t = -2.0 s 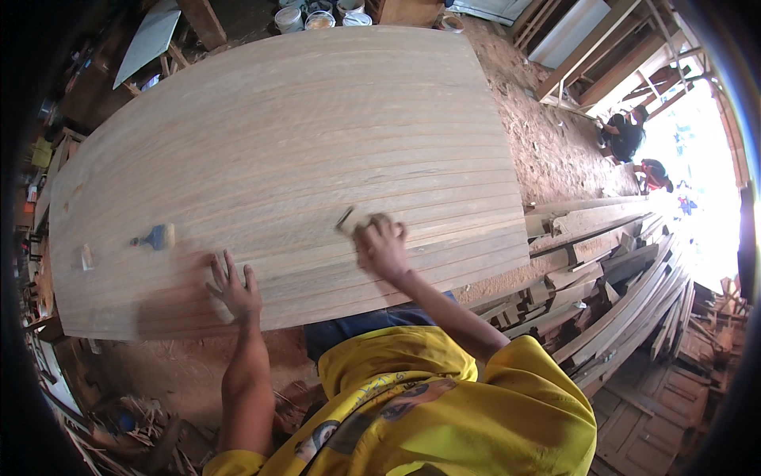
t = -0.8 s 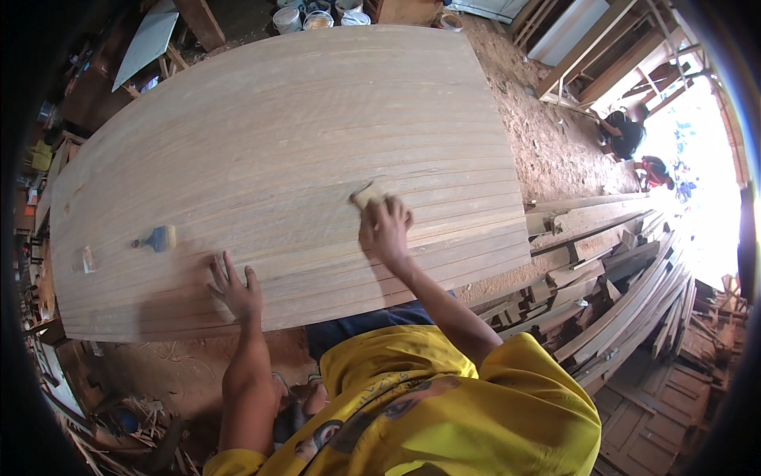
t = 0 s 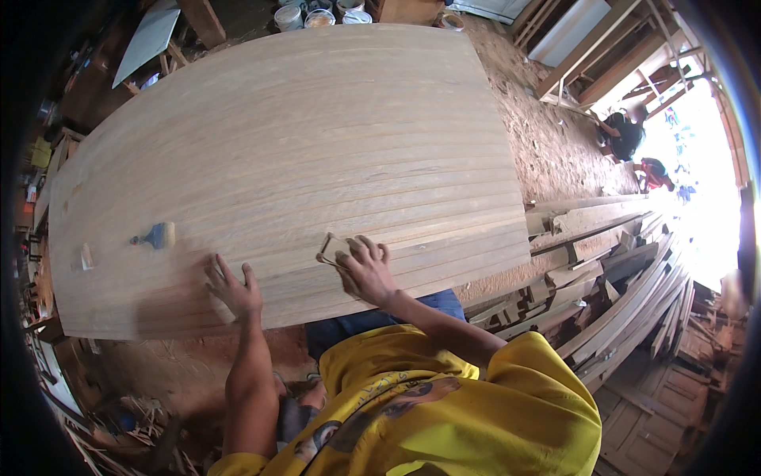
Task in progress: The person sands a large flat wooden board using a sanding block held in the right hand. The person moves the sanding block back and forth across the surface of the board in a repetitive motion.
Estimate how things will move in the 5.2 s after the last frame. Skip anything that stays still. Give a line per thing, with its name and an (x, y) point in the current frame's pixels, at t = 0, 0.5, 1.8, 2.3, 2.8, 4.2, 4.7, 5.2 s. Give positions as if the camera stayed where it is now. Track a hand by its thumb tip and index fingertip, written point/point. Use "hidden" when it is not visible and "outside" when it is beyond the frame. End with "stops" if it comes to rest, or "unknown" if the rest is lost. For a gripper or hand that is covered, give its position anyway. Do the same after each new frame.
tan sandpaper sanding block: (337, 252) (359, 190) (406, 177) (385, 199) (413, 183) (354, 238) (350, 193) (402, 171)
left hand: (245, 266)/(216, 255) (245, 263)/(217, 252) (174, 219)/(134, 177) unknown
right hand: (350, 267)/(344, 250) (357, 210)/(362, 196) (399, 199)/(408, 179) (387, 219)/(390, 201) (404, 203)/(412, 188) (362, 252)/(362, 233) (354, 214)/(355, 197) (393, 187)/(403, 171)

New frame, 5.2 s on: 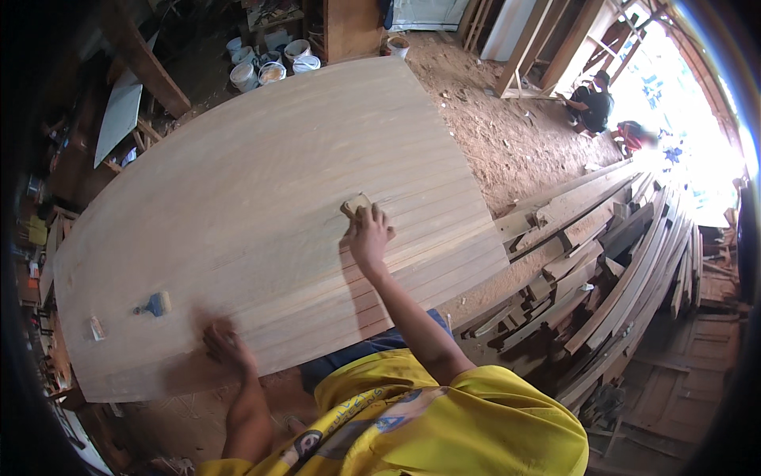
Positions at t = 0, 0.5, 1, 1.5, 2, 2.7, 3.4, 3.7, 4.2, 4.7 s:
tan sandpaper sanding block: (358, 209) (325, 265) (310, 276) (334, 227) (329, 214) (323, 213) (330, 231) (349, 243) (313, 270) (327, 243)
right hand: (353, 226)/(358, 209) (337, 282)/(328, 264) (320, 288)/(313, 271) (335, 248)/(335, 229) (330, 232)/(332, 217) (323, 230)/(325, 215) (338, 250)/(340, 232) (356, 261)/(354, 240) (326, 285)/(315, 264) (339, 261)/(330, 242)

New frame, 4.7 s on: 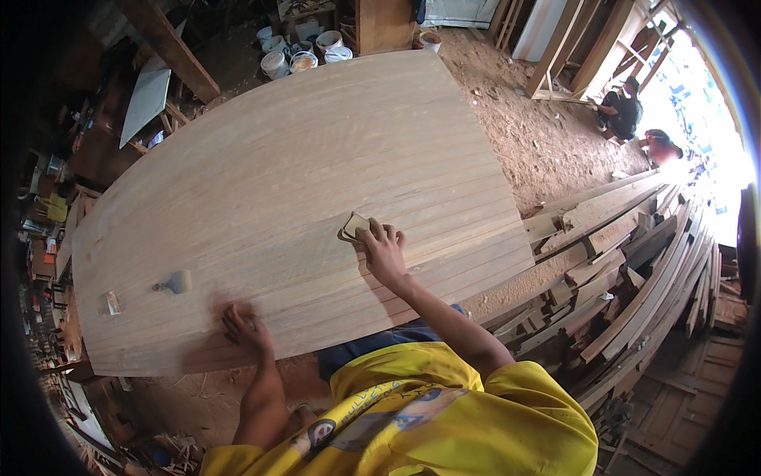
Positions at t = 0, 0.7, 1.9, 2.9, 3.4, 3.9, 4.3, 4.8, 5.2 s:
tan sandpaper sanding block: (358, 230) (386, 208) (363, 212) (365, 243) (367, 232) (374, 217) (375, 228) (367, 250) (368, 214)
right hand: (369, 249)/(361, 229) (385, 228)/(386, 211) (364, 230)/(367, 214) (366, 257)/(368, 244) (367, 248)/(371, 237) (366, 232)/(373, 222) (371, 245)/(376, 235) (370, 261)/(370, 251) (365, 230)/(371, 220)

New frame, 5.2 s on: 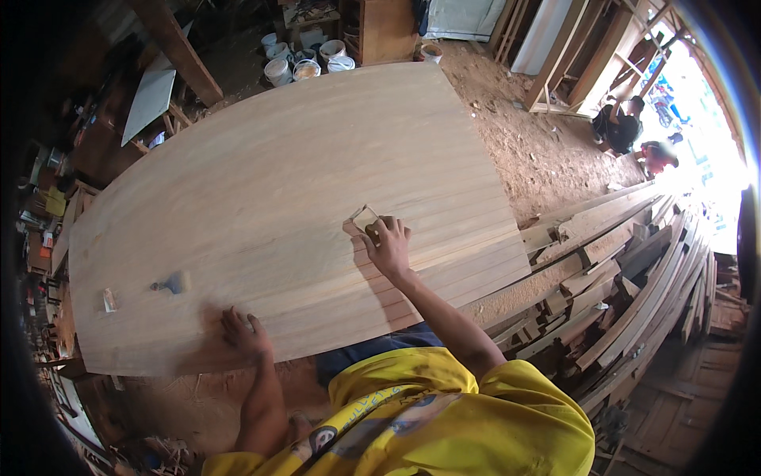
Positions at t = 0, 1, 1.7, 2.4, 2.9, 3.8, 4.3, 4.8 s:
tan sandpaper sanding block: (367, 221) (356, 271) (361, 244) (371, 214) (348, 262) (355, 244) (355, 251) (354, 254)
right hand: (364, 237)/(370, 227) (360, 281)/(362, 271) (358, 258)/(363, 249) (366, 228)/(371, 218) (351, 272)/(352, 262) (354, 262)/(357, 252) (355, 264)/(359, 252) (354, 269)/(358, 258)

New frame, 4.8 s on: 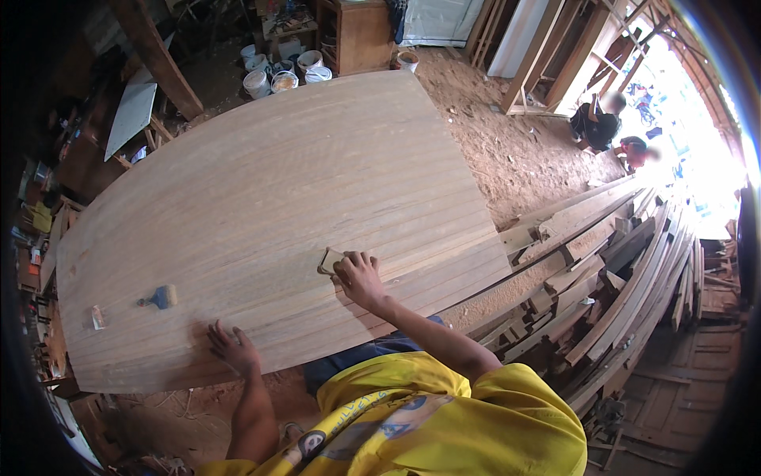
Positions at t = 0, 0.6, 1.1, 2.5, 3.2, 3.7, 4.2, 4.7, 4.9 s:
tan sandpaper sanding block: (335, 263) (331, 265) (338, 249) (333, 239) (339, 228) (345, 219) (348, 246) (338, 263) (358, 257)
right hand: (336, 277)/(340, 267) (332, 281)/(333, 269) (339, 261)/(343, 251) (332, 254)/(338, 245) (336, 242)/(343, 234) (341, 235)/(350, 225) (348, 257)/(354, 246) (340, 278)/(343, 267) (359, 269)/(362, 260)

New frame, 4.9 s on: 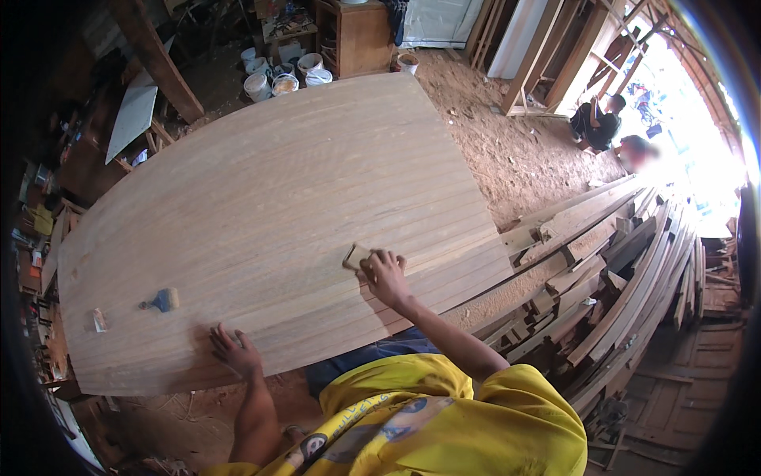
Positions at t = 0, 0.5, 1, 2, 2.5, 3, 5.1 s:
tan sandpaper sanding block: (360, 259) (349, 238) (332, 252) (353, 229) (360, 237) (360, 260) (340, 275)
right hand: (361, 272)/(365, 262) (348, 251)/(355, 240) (332, 268)/(337, 257) (345, 244)/(354, 234) (357, 253)/(365, 236) (359, 270)/(365, 260) (344, 288)/(344, 264)

